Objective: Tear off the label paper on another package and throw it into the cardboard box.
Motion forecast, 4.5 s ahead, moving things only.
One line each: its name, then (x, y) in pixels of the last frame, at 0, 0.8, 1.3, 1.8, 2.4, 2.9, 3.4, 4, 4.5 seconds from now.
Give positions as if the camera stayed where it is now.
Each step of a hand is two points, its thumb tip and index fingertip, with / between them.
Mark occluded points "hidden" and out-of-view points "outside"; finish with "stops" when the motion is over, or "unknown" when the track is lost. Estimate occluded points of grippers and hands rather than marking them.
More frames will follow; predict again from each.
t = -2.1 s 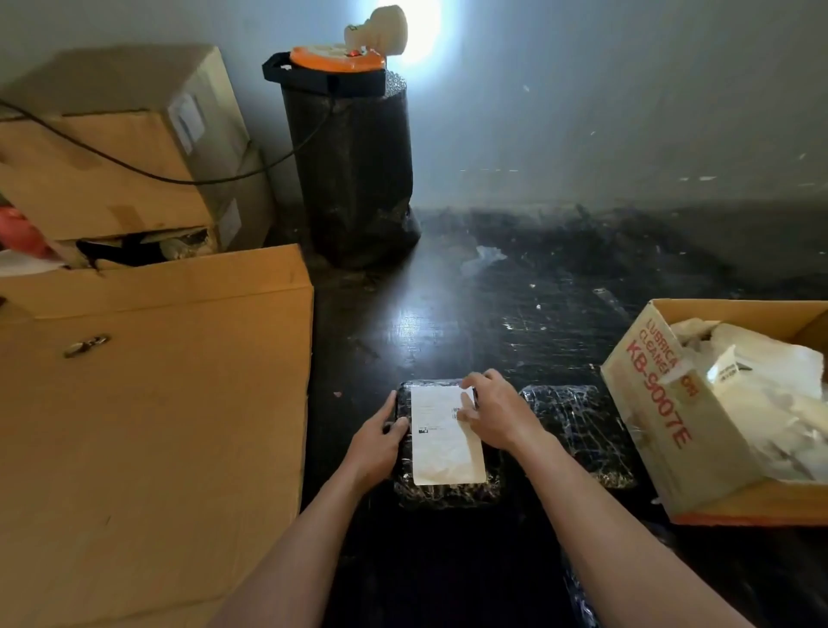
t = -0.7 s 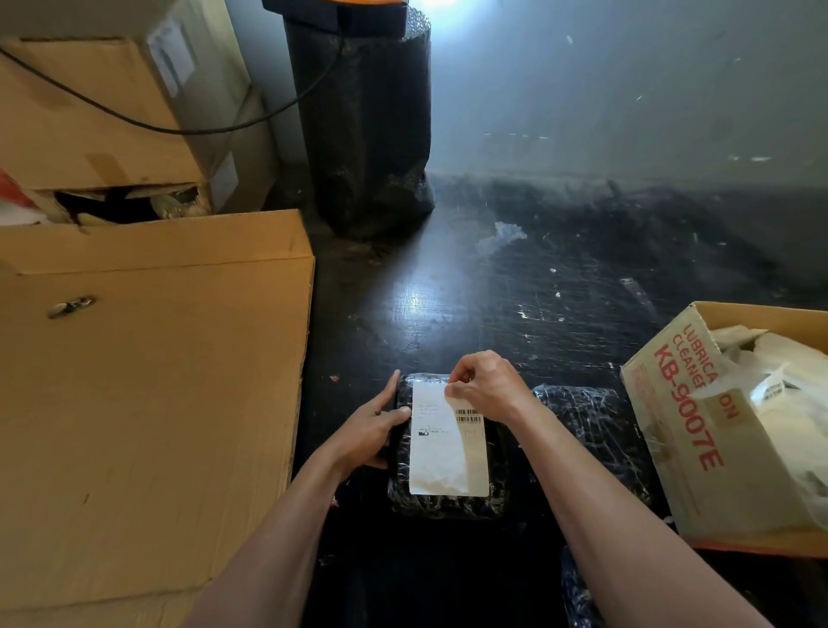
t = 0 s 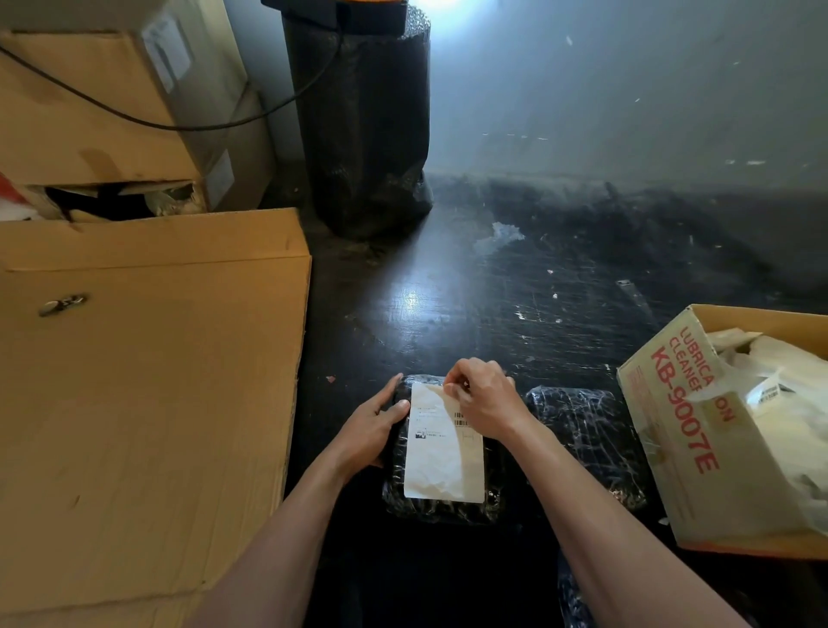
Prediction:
left hand: (406, 401)/(402, 370) (409, 396)/(401, 365) (408, 399)/(403, 370) (407, 397)/(402, 369) (404, 394)/(398, 369) (407, 394)/(399, 369) (405, 396)/(397, 371) (428, 394)/(407, 381) (425, 393)/(414, 371)
right hand: (452, 382)/(447, 390) (445, 386)/(445, 364) (447, 390)/(439, 396) (441, 394)/(436, 394) (439, 401)/(437, 397) (442, 412)/(441, 406) (447, 415)/(445, 409) stops

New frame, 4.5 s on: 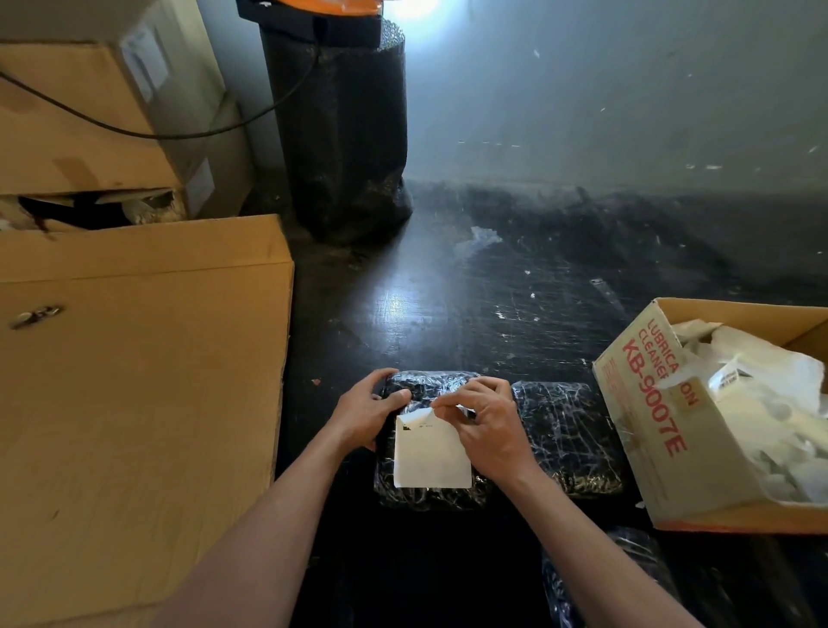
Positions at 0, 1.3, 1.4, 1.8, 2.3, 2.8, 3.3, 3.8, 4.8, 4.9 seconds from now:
white barcode label paper: (431, 447) (440, 453) (440, 453) (441, 451) (440, 449) (443, 451) (438, 450) (435, 456) (432, 474) (434, 475)
left hand: (409, 390)/(399, 370) (405, 396)/(390, 380) (396, 417)/(386, 393) (402, 438)/(385, 398) (399, 434)/(386, 398) (415, 411)/(398, 372) (408, 419)/(386, 372) stops
right hand: (435, 408)/(432, 404) (451, 419)/(446, 410) (451, 421)/(446, 412) (454, 417)/(447, 403) (455, 414)/(445, 405) (461, 407)/(452, 398) (450, 403)/(441, 395) (451, 424)/(441, 417) (449, 457)/(438, 452) (451, 459)/(440, 454)

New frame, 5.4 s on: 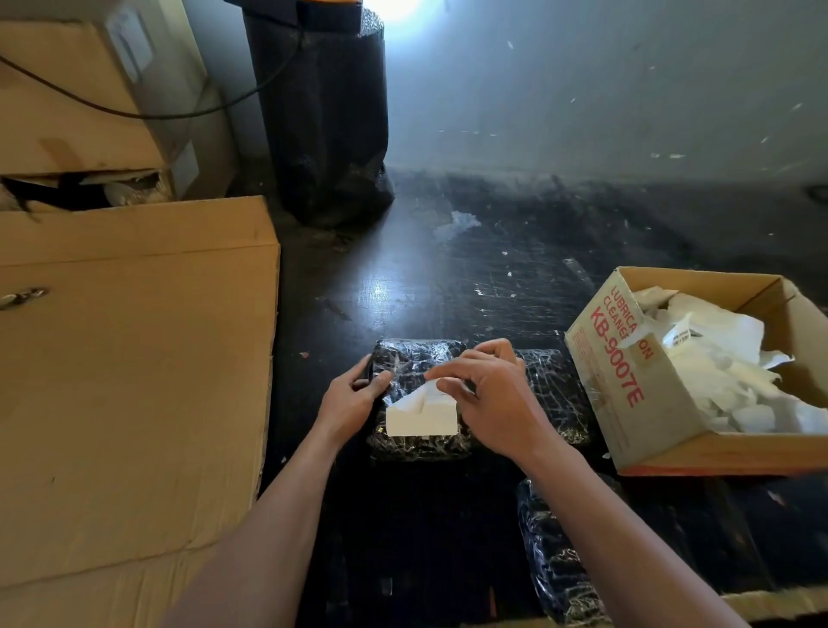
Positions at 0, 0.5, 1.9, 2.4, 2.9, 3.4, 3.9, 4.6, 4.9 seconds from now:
white barcode label paper: (423, 409) (421, 415) (445, 388) (468, 381) (608, 363) (804, 375) (796, 365) (807, 387) (802, 395)
left hand: (394, 372)/(373, 350) (399, 387)/(372, 356) (398, 393)/(377, 352) (395, 378)/(371, 351) (528, 310)/(513, 286) (713, 320)/(688, 312) (689, 351)/(652, 318) (679, 359)/(644, 322) (671, 358)/(637, 323)
right hand: (436, 383)/(426, 371) (430, 392)/(419, 387) (471, 339)/(452, 324) (496, 348)/(497, 351) (648, 328)/(657, 322) outside outside outside outside

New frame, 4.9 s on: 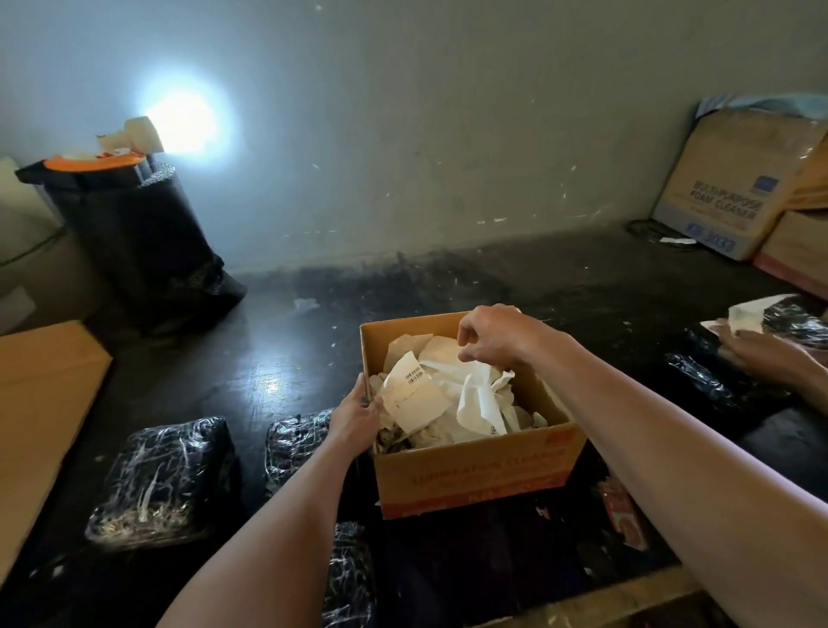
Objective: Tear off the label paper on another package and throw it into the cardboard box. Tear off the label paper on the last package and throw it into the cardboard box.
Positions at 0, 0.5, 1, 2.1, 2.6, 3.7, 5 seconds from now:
black plastic-wrapped package: (164, 483) (164, 483) (164, 483) (155, 519) outside outside outside
left hand: (381, 395)/(362, 369) (303, 380)/(292, 402) (122, 440)/(118, 447) (99, 572)/(94, 534) (103, 571)/(105, 535) (138, 470)/(140, 441) (145, 469)/(146, 440)
right hand: (460, 352)/(458, 341) (347, 383)/(362, 379) (189, 447)/(219, 437) (146, 538)/(194, 472) outside/(180, 572) (193, 481)/(206, 464) (201, 438)/(187, 440)

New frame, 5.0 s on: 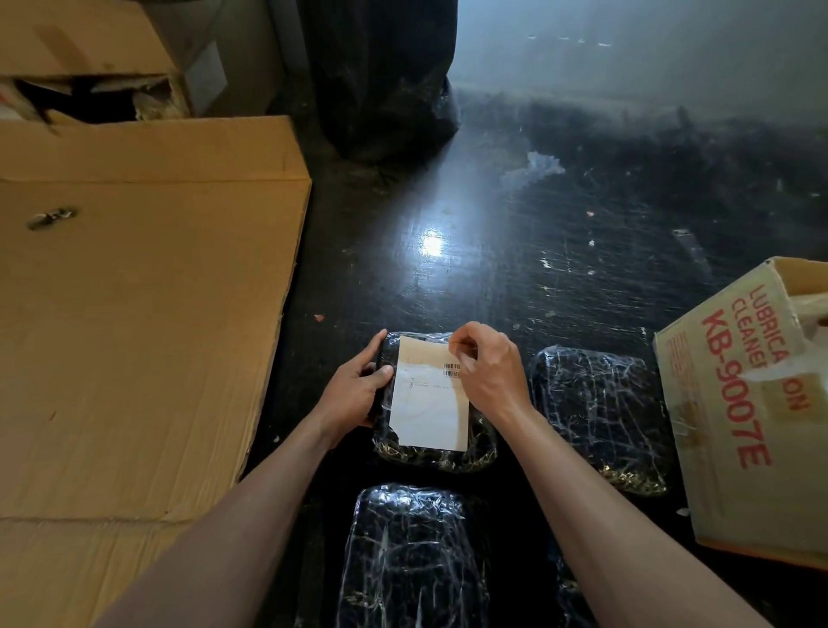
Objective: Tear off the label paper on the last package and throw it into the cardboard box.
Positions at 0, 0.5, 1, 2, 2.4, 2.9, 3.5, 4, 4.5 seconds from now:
white barcode label paper: (431, 394) (434, 399) (434, 405) (441, 419) (438, 416) (431, 422) (423, 463) (480, 422) (795, 461)
left hand: (389, 366)/(386, 325) (389, 366)/(383, 328) (389, 366)/(386, 328) (393, 381)/(381, 342) (399, 377)/(389, 339) (393, 389)/(380, 346) (399, 390)/(383, 343) (397, 382)/(378, 350) (484, 264)/(461, 229)
right hand: (463, 351)/(451, 351) (451, 351)/(447, 353) (450, 354)/(442, 355) (449, 371)/(450, 369) (451, 362)/(448, 361) (457, 360)/(454, 362) (474, 381)/(465, 382) (519, 330)/(508, 325) (743, 284)/(766, 305)

